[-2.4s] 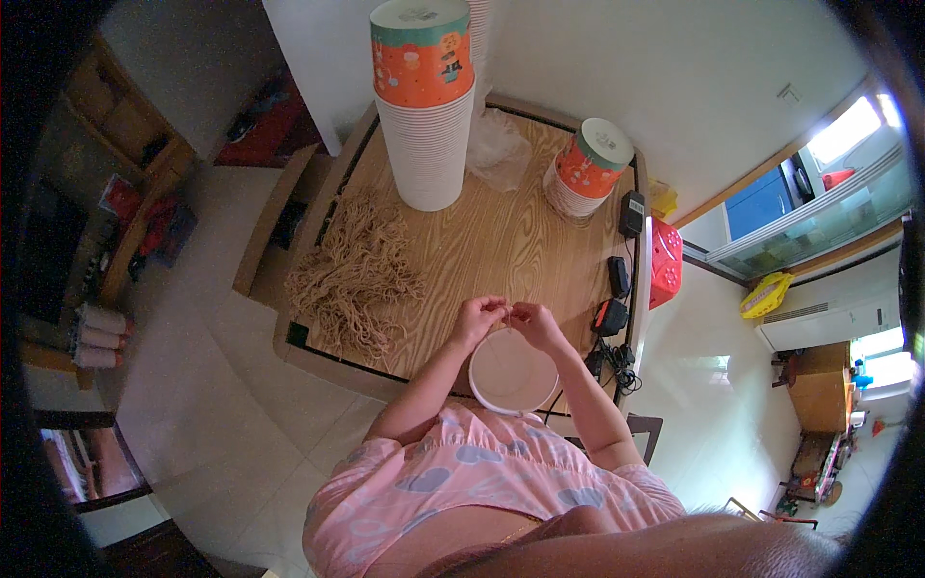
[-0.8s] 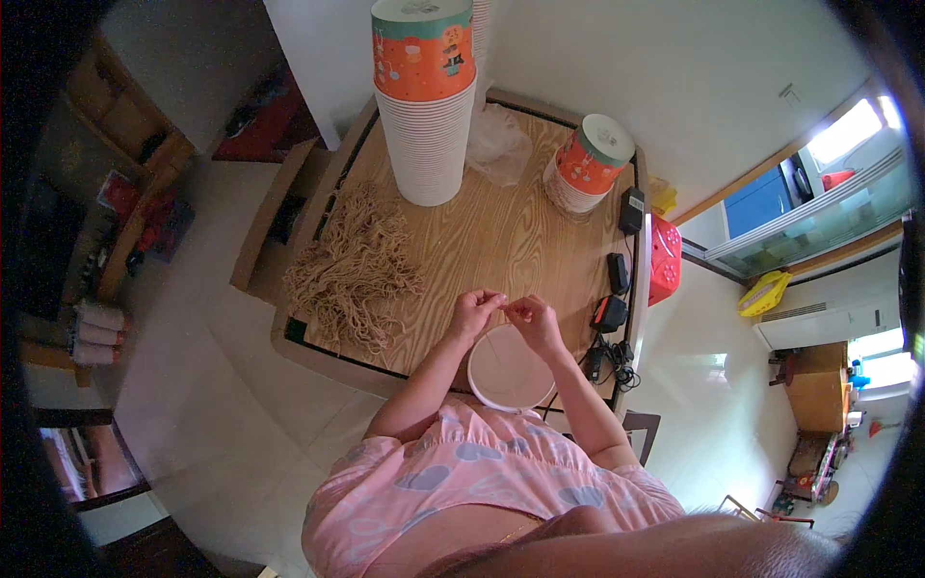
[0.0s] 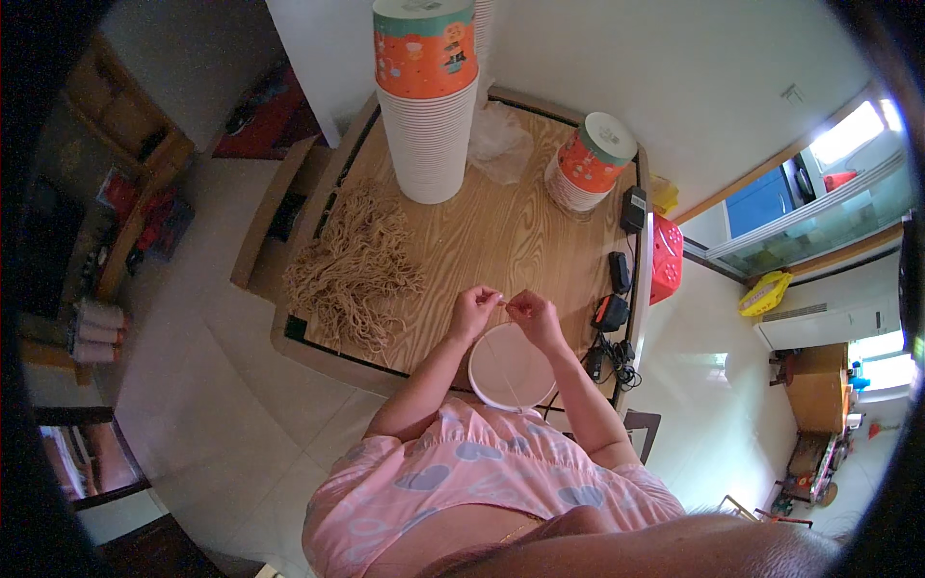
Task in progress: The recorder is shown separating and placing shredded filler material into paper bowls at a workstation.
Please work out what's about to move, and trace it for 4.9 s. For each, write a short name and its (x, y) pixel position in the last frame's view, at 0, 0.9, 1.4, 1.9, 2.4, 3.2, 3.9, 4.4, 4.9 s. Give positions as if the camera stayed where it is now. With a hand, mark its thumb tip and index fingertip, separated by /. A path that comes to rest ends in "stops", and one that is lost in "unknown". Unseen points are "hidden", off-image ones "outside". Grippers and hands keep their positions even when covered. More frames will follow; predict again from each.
left hand: (499, 295)/(499, 297) (512, 310)/(506, 311) (505, 305)/(504, 305) (505, 301)/(501, 302) (506, 309)/(508, 305) (507, 311)/(509, 307) stops

